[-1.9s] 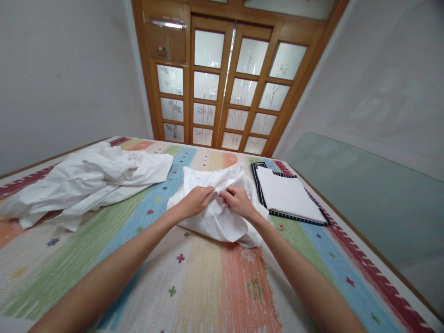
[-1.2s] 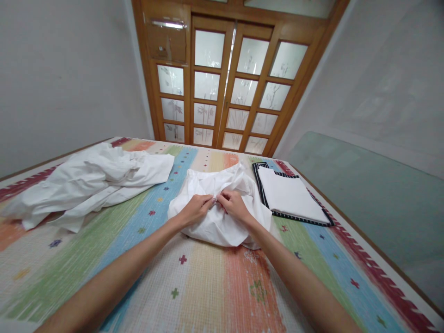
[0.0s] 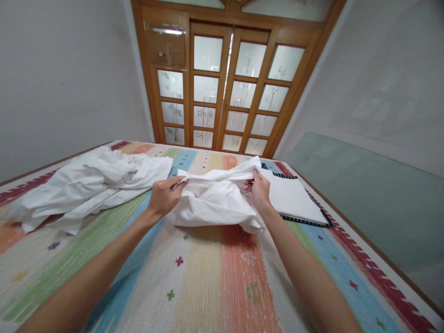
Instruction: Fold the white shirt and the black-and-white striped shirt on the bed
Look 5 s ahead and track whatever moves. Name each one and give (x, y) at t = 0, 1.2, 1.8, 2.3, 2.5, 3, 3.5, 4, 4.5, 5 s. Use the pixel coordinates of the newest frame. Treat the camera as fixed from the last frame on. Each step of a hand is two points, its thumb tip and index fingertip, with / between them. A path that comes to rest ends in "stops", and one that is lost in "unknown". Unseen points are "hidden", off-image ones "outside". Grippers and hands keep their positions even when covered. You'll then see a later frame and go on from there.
white button-up shirt: (216, 198) (207, 220) (207, 224) (208, 226) (207, 226) (207, 227) stops
left hand: (186, 182)/(188, 183) (194, 207)/(193, 206) (207, 190)/(206, 199) (212, 205)/(215, 206) (210, 202)/(209, 208) (213, 200)/(213, 205) (215, 208)/(216, 210) (214, 200)/(215, 204) (212, 202)/(214, 209) (216, 211)/(214, 216)
right hand: (254, 168)/(249, 179) (200, 201)/(200, 208) (208, 187)/(212, 202) (217, 199)/(218, 209) (219, 201)/(220, 212) (217, 203)/(217, 213) (215, 201)/(219, 212) (213, 202)/(218, 217) (211, 206)/(215, 219) (213, 210)/(215, 219)

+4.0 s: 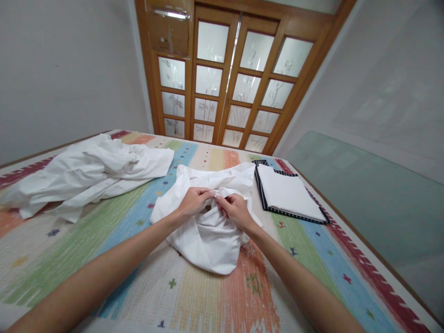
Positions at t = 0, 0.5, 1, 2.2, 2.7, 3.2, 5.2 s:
white button-up shirt: (210, 220) (208, 220) (207, 221) (209, 220) (208, 221) (211, 185) (167, 211)
left hand: (216, 193)/(218, 198) (215, 195)/(216, 202) (218, 204)/(216, 209) (216, 206)/(216, 209) (215, 206)/(214, 211) (169, 153)/(166, 156) (171, 192)/(177, 188)
right hand: (215, 195)/(220, 210) (214, 199)/(217, 212) (215, 203)/(216, 212) (215, 206)/(218, 213) (215, 196)/(217, 210) (270, 161)/(270, 163) (191, 176)/(177, 191)

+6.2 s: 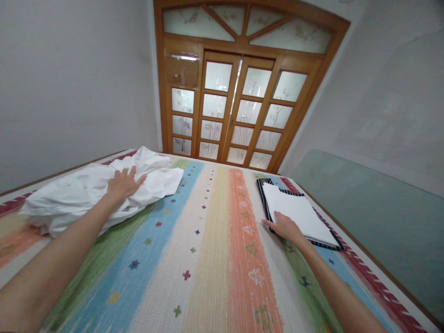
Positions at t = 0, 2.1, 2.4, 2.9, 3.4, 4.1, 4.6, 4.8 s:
white button-up shirt: (101, 192) (116, 198) stops
pale lilac-white shirt: (298, 215) (219, 227) (217, 236) (218, 223) (221, 220) (218, 234) (221, 237) (223, 237)
right hand: (266, 220)/(273, 215) (241, 196)/(244, 197) (212, 237)/(215, 226) (236, 201)/(234, 206) (262, 195)/(255, 195) (245, 231)/(235, 224) (257, 210)/(251, 201) (251, 206)/(250, 207)

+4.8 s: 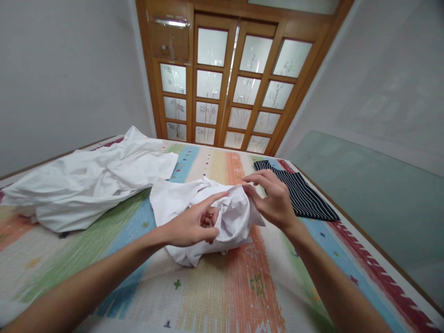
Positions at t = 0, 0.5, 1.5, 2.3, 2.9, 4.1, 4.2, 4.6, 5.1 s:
pale lilac-white shirt: (215, 216) (212, 221) (229, 219) (210, 220) (223, 207) (227, 220) (227, 219) (229, 215) (227, 214)
left hand: (221, 234)/(230, 196) (220, 196)/(229, 188) (219, 201)/(224, 182) (201, 176)/(191, 165) (179, 167)/(166, 160) (180, 204)/(186, 193) (179, 205)/(189, 196) (184, 204)/(186, 203) (183, 205)/(185, 205)
right hand: (247, 186)/(246, 188) (243, 209)/(236, 199) (235, 192)/(225, 198) unknown

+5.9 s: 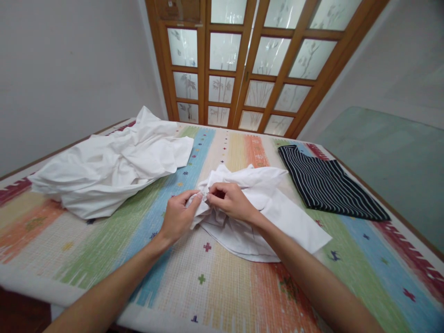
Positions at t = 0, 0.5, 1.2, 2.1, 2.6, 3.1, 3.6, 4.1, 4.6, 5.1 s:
pale lilac-white shirt: (250, 211) (252, 210) (248, 211) (246, 216) (246, 217) (247, 220) stops
left hand: (202, 195)/(205, 196) (204, 201)/(208, 199) (193, 189)/(196, 194) (202, 201)/(209, 189) (205, 200)/(204, 198) (211, 203)/(214, 203) (213, 207)/(214, 209) (210, 206)/(210, 203) (208, 202)/(206, 198) (209, 203)/(211, 200)
right hand: (209, 197)/(212, 203) (208, 196)/(214, 204) (211, 194)/(215, 200) (227, 176)/(231, 182) (208, 196)/(214, 199) (214, 197)/(221, 206) (211, 203)/(219, 209) (211, 201)/(220, 206) (212, 199)/(218, 202) (213, 197)/(222, 201)

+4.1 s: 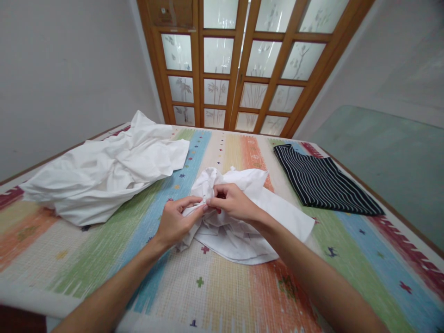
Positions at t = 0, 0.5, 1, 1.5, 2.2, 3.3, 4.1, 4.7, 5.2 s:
pale lilac-white shirt: (240, 222) (239, 222) (241, 221) (242, 223) (233, 216) (241, 222) (236, 225) (236, 226) (237, 213)
left hand: (206, 207)/(206, 204) (205, 204)/(202, 199) (206, 204)/(207, 201) (205, 207)/(208, 205) (191, 198)/(193, 201) (229, 209)/(223, 208) (226, 212)/(223, 213) (227, 213)/(222, 214) (203, 185)/(197, 186)
right hand: (207, 202)/(216, 207) (208, 200)/(214, 203) (209, 198)/(218, 202) (213, 198)/(222, 202) (222, 176)/(227, 187) (230, 200)/(234, 210) (220, 208)/(228, 208) (225, 207)/(226, 209) (273, 155)/(274, 163)

